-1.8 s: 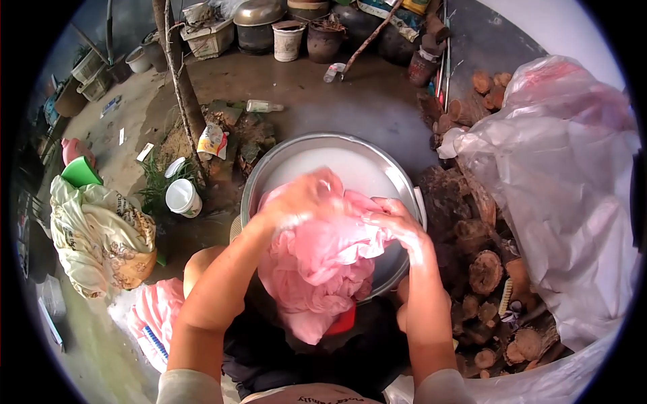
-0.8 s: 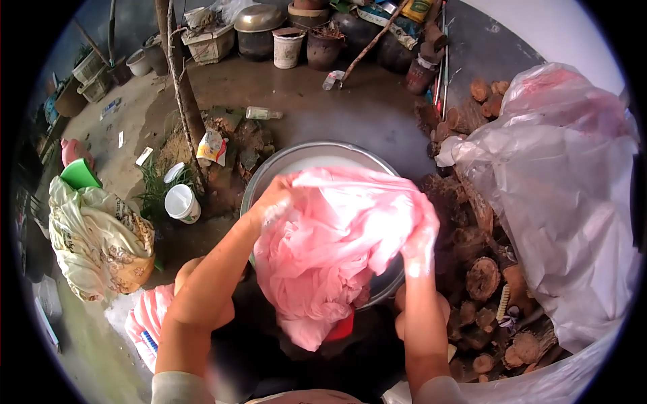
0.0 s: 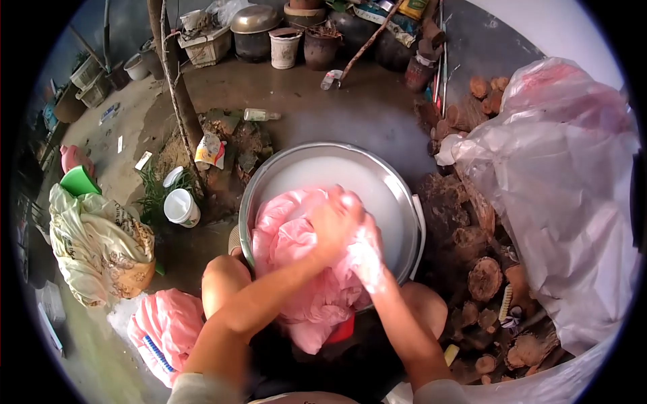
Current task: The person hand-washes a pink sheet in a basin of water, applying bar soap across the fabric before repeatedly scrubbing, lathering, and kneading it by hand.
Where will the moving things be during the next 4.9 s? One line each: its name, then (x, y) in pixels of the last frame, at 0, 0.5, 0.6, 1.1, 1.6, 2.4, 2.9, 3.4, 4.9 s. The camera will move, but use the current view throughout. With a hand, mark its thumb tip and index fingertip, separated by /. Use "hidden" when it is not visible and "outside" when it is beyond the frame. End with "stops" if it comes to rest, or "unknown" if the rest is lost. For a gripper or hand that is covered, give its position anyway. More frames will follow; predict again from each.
pink sheet: (308, 258) (326, 262) (320, 263) (307, 252) (306, 265) (320, 259) (322, 257) (310, 266) (306, 261)
left hand: (365, 212)/(355, 217) (351, 234)/(347, 215) (355, 256)/(339, 218) (262, 168)/(285, 160) (363, 221)/(350, 211) (335, 172)/(333, 172) (330, 232)/(315, 223) (348, 202)/(337, 199) (386, 224)/(376, 224)
right hand: (363, 211)/(347, 211) (404, 192)/(387, 188) (374, 206)/(373, 187) (382, 232)/(371, 224) (357, 212)/(343, 208) (363, 212)/(351, 200) (399, 207)/(396, 194) (341, 223)/(335, 210) (344, 221)/(336, 217)

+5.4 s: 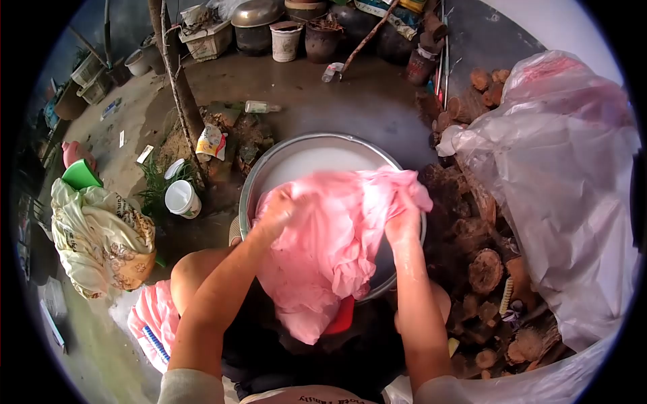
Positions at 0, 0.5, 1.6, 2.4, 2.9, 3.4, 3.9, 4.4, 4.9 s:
pink sheet: (323, 242) (303, 257) (304, 249) (315, 251) (300, 251) (311, 253) (307, 247) (305, 255) (315, 246)
left hand: (309, 199)/(314, 192) (335, 191)/(326, 195) (365, 247)/(354, 235) (337, 220)/(329, 202) (366, 247)/(358, 237) (335, 194)/(324, 189) (272, 146)/(275, 148) (333, 186)/(330, 183) (306, 159)/(300, 167)
right hand: (401, 187)/(395, 180) (332, 218)/(324, 217) (349, 214)/(334, 218) (381, 195)/(392, 172) (334, 217)/(322, 214) (348, 227)/(343, 225) (338, 231)/(334, 221) (339, 215)/(329, 208) (355, 211)/(338, 210)

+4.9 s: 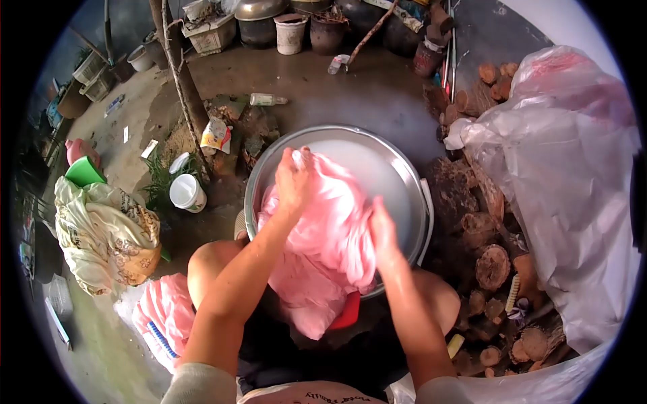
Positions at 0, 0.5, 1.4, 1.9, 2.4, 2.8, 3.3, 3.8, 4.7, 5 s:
pink sheet: (321, 240) (325, 241) (314, 245) (325, 241) (323, 236) (311, 242) (315, 252) (320, 245) (306, 237) (310, 236)
left hand: (312, 152)/(306, 160) (330, 192)/(333, 194) (366, 222)/(362, 208) (346, 202)/(350, 201) (292, 163)/(304, 170) (368, 249)/(369, 240) (348, 200)/(341, 198) (334, 202)/(325, 176) (380, 229)/(382, 219) (378, 239)/(377, 216)
right hand: (362, 204)/(345, 204) (410, 192)/(399, 181) (379, 217)/(378, 218) (404, 188)/(387, 177) (376, 208)/(373, 201) (356, 207)/(346, 201) (343, 212)/(342, 209) (394, 202)/(392, 185) (350, 206)/(344, 197) (367, 202)/(366, 187)

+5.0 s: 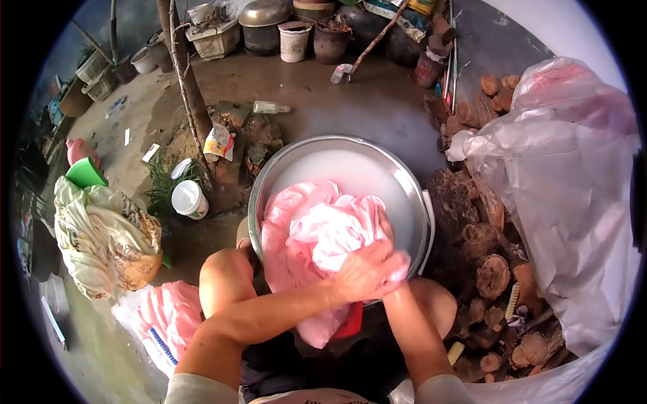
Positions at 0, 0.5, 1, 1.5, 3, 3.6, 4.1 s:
pink sheet: (318, 247) (319, 263) (320, 250) (318, 263) (309, 254) (323, 263) (316, 253)
left hand: (385, 250)/(384, 229) (344, 199)/(347, 203) (380, 248)/(378, 233) (324, 221)/(320, 213) (371, 234)/(362, 218) (349, 205)/(336, 185) (375, 257)/(373, 250)
right hand: (376, 214)/(374, 200) (361, 212)/(348, 210) (369, 225)/(351, 219) (343, 239)/(362, 217) (362, 220)/(350, 213) (364, 220)/(363, 222) (371, 212)/(353, 211)

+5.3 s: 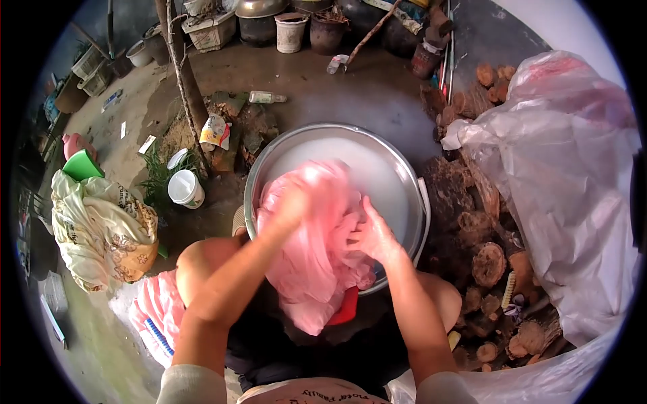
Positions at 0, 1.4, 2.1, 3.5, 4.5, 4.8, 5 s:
left hand: (332, 189)/(340, 189) (367, 221)/(363, 213) (325, 181)/(317, 183) (301, 207)/(297, 204) (332, 212)/(332, 205) (345, 233)/(344, 224) (341, 207)/(337, 202)
right hand: (364, 201)/(354, 208) (363, 201)/(343, 200) (352, 220)/(350, 216) (378, 228)/(380, 232) (342, 209)/(346, 207) (347, 232)/(351, 229) (347, 210)/(348, 205)

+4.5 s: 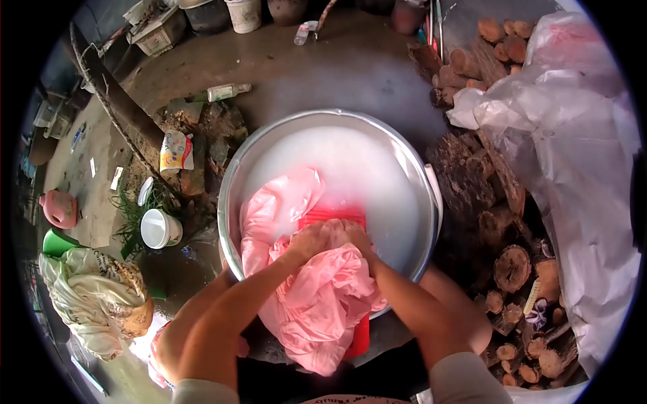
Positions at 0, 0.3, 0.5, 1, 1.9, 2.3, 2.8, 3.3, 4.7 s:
pink sheet: (318, 283) (304, 280) (320, 283) (321, 283) (318, 269) (307, 272) (318, 279) (323, 279) (309, 291)
left hand: (325, 234)/(323, 222) (343, 270)/(341, 258) (336, 223)/(330, 216) (336, 235)/(331, 230) (314, 200)/(307, 194) (345, 265)/(343, 258) (337, 225)/(334, 223) (337, 215)/(333, 205) (300, 277)/(298, 269)
right hand: (336, 231)/(341, 225) (346, 266)/(350, 262) (342, 235)/(343, 226) (343, 253)/(343, 241) (372, 222)/(372, 214) (355, 255)/(354, 245) (343, 229)/(347, 216) (350, 214)/(350, 210) (334, 289)/(350, 260)

